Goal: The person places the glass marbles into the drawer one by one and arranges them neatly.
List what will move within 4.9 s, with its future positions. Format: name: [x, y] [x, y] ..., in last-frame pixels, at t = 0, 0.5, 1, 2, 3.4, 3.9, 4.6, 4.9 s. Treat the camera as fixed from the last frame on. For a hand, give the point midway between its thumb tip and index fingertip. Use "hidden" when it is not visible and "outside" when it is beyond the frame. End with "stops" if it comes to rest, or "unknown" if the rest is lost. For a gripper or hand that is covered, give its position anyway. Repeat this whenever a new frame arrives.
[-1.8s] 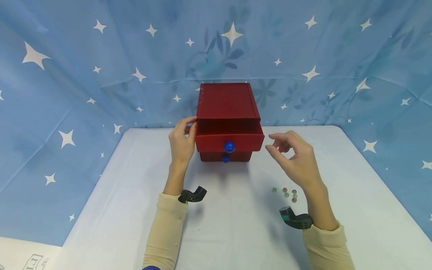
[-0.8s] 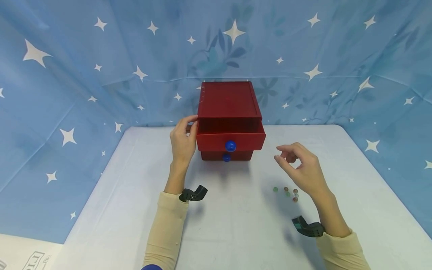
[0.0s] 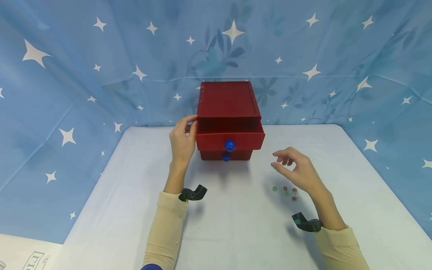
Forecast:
right hand: [278, 161] [276, 165] [275, 170] [274, 181] [278, 187] stops

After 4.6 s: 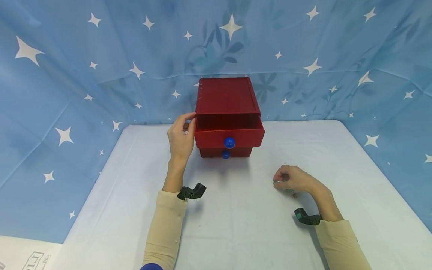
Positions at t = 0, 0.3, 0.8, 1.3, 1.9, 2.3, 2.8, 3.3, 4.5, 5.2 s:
green glass marble: [275, 182] [275, 182] [275, 180] [275, 179] [275, 179] [276, 178] [277, 176] [276, 176] [275, 173] [275, 172]
right hand: [279, 184] [279, 183] [280, 181] [280, 180] [280, 180] [281, 179] [280, 178] [280, 178] [279, 175] [278, 174]

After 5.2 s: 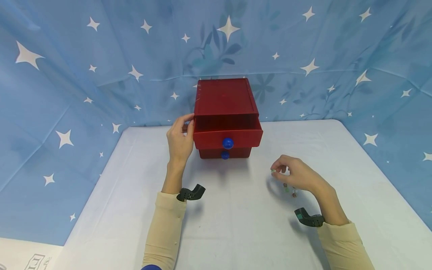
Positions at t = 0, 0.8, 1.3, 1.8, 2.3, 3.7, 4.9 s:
green glass marble: [273, 172] [273, 170] [272, 167] [271, 166] [270, 165] [263, 156] [255, 143]
right hand: [277, 173] [276, 172] [276, 170] [275, 169] [274, 168] [267, 159] [258, 146]

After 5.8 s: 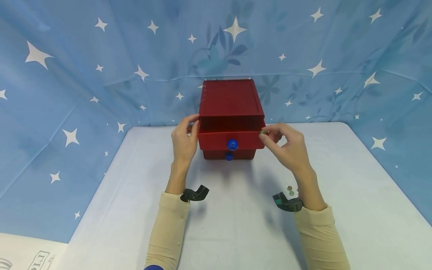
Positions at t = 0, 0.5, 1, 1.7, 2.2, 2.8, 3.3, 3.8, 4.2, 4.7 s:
green glass marble: [263, 133] [264, 123] [263, 119] [261, 120] hidden hidden hidden hidden hidden hidden
right hand: [266, 135] [268, 124] [267, 120] [264, 122] [265, 122] [269, 121] [270, 123] [272, 126] [275, 129] [278, 132]

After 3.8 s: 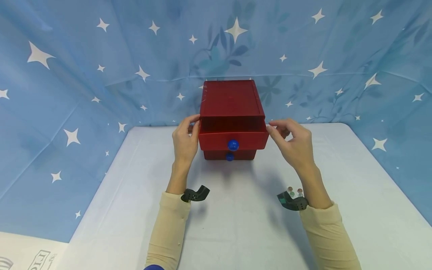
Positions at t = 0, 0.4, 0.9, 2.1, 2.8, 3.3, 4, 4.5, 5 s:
right hand: [273, 127] [275, 130] [278, 133] [283, 142] [290, 149] [293, 155] [298, 164] [297, 172] [296, 177]

